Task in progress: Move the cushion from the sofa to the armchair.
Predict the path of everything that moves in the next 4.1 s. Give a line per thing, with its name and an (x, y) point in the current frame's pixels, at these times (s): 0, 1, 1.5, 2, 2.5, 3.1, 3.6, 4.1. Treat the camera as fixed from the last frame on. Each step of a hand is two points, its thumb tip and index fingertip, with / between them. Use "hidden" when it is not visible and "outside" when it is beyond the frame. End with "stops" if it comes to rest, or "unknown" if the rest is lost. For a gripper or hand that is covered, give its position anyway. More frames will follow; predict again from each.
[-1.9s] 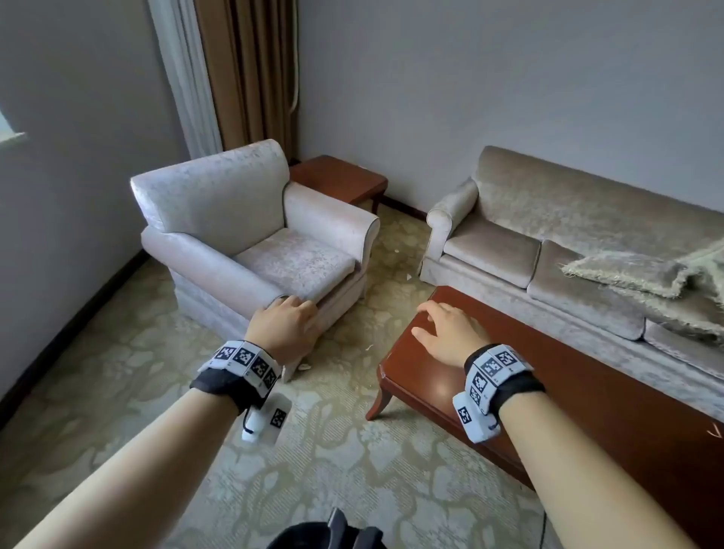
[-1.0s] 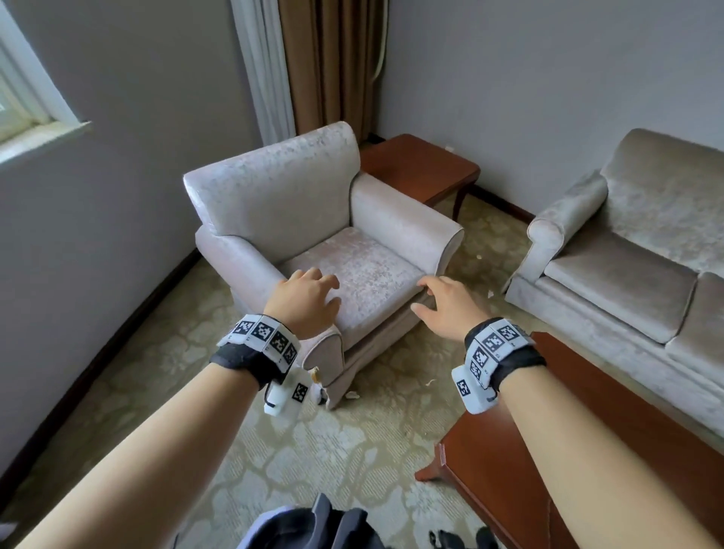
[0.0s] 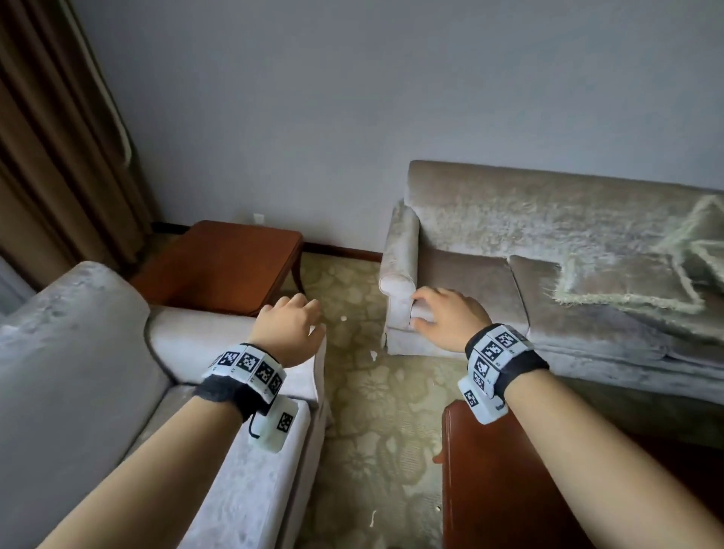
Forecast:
left hand: (324, 325)/(320, 312) (436, 194)/(434, 191) (535, 196)/(535, 195) (591, 202)/(591, 203) (675, 221)/(678, 222) (666, 221)/(663, 221) (618, 242)/(615, 242) (600, 269)/(583, 263)
right hand: (414, 318)/(415, 298) (487, 205)/(494, 197) (581, 209)/(591, 208) (637, 212)/(647, 211) outside outside (686, 252)/(686, 254) (650, 269)/(664, 266)

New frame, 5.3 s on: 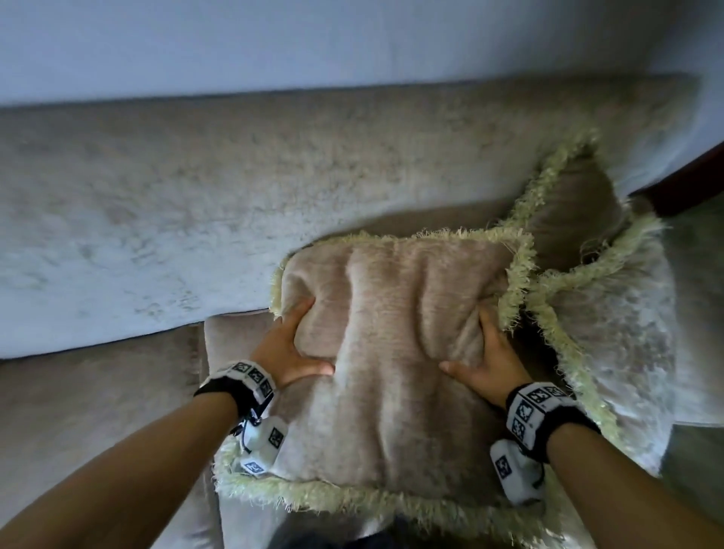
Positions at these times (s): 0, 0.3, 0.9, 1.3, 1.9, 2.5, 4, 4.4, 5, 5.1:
pinkish velvet fringed cushion: (390, 368) (363, 313) hidden hidden hidden hidden hidden hidden hidden hidden
left hand: (338, 370)/(313, 296) (280, 333)/(221, 228) unknown
right hand: (436, 362)/(478, 301) (439, 295)/(488, 209) unknown

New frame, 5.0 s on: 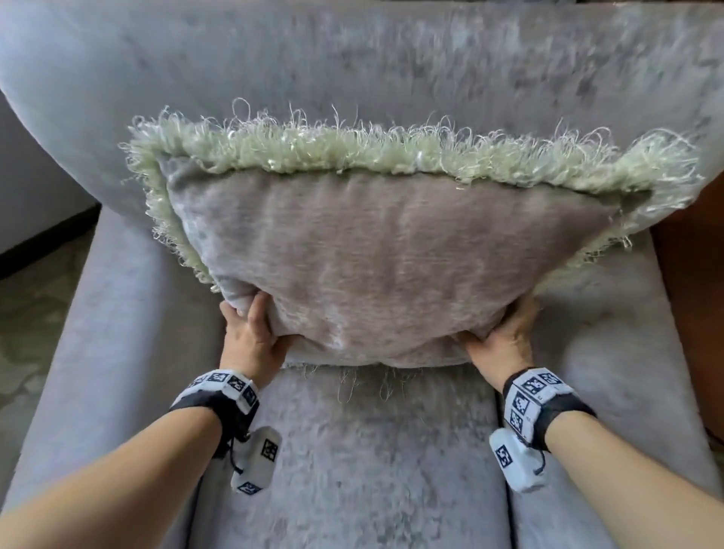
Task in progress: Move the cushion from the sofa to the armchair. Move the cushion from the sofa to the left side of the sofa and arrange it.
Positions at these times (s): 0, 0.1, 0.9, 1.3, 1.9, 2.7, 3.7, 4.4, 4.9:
pinkish velvet fringed cushion: (385, 255) (385, 255) (395, 274) (351, 376) (351, 376) hidden hidden hidden hidden
left hand: (297, 340)/(269, 291) (291, 337)/(269, 296) (270, 381)/(264, 315) (310, 458)/(324, 404) unknown
right hand: (446, 331)/(514, 276) (445, 324)/(501, 277) (499, 368)/(518, 332) (652, 501)/(635, 454) unknown

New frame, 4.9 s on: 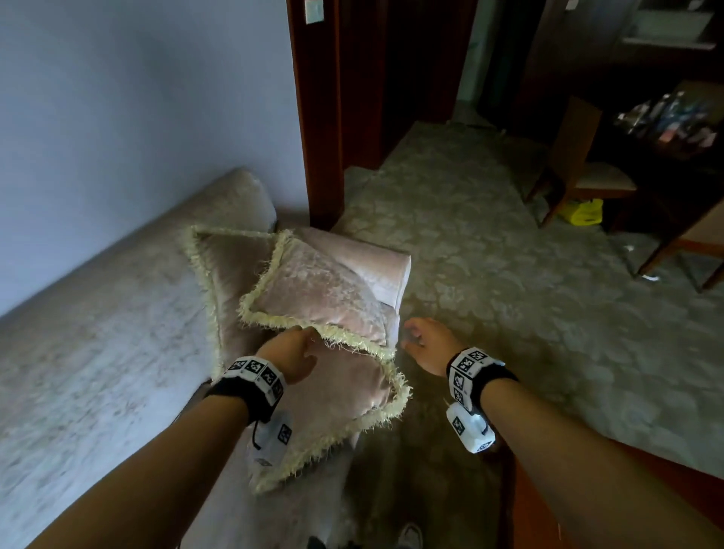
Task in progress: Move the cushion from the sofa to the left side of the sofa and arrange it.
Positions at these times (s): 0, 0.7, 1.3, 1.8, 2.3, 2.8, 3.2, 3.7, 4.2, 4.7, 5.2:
mottled velvet fringed cushion: (320, 294) (320, 294) (326, 290) (323, 299) (327, 301) (306, 257) (233, 278) (96, 456) outside hidden hidden
left hand: (316, 356)/(317, 338) (312, 273)/(312, 266) (309, 271)/(298, 255) (311, 283)/(298, 265) (305, 274)/(292, 267) (276, 241)/(246, 227) (204, 274)/(138, 252) outside unknown
right hand: (402, 343)/(403, 329) (387, 283)/(387, 282) (354, 285)/(365, 285) (351, 290)/(367, 289) (357, 282)/(369, 279) (330, 223)/(334, 214) (261, 229)/(252, 205) (157, 367)/(101, 319) outside outside outside

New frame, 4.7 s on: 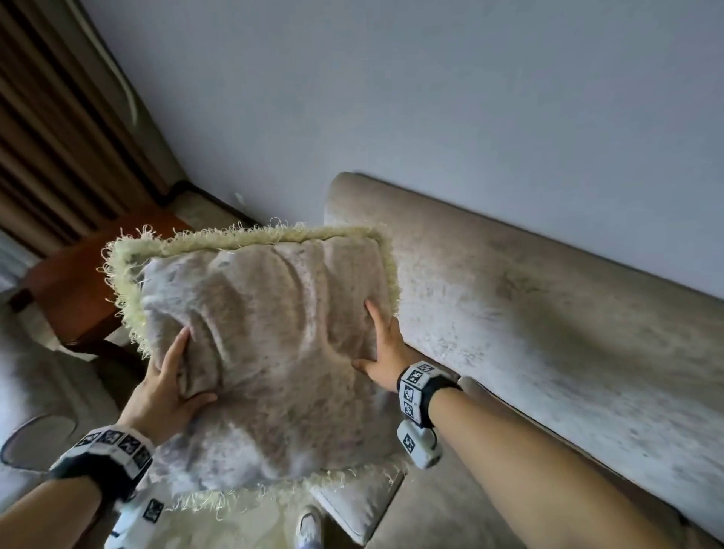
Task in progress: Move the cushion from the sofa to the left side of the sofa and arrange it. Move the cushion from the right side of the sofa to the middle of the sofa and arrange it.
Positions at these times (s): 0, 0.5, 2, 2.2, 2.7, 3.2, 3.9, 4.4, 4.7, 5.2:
mottled velvet fringed cushion: (269, 362) (285, 291) (392, 304) (391, 304) (388, 299) stops
left hand: (217, 400)/(184, 329) (234, 302)/(225, 244) (342, 305)/(340, 293) (339, 309)/(336, 288) (327, 298)/(343, 276) (330, 286)/(342, 274) (423, 359)/(446, 354) outside outside outside
right hand: (353, 361)/(367, 301) (337, 307)/(360, 258) (417, 343)/(430, 327) (414, 345)/(430, 328) (399, 327)/(416, 309) (406, 339)/(426, 320) (488, 477)/(522, 464) outside outside outside

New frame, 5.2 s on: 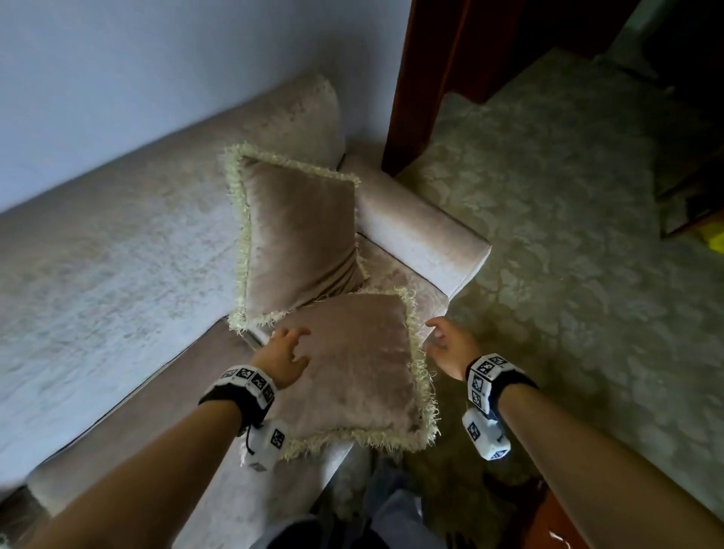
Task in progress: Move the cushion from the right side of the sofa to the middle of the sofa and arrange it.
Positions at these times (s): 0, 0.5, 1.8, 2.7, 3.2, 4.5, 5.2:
taupe velvet fringed cushion: (345, 368) (345, 368) (340, 361) (123, 514) outside (77, 366) (52, 388)
left hand: (311, 356)/(309, 332) (304, 354)/(291, 335) (305, 380)/(284, 333) outside outside (74, 463)/(8, 451) (1, 511)/outside
right hand: (425, 345)/(425, 327) (390, 337)/(400, 325) (373, 370)/(388, 320) (202, 450)/(150, 385) (84, 479)/(53, 402) (174, 362)/(153, 321) (180, 346)/(173, 330)

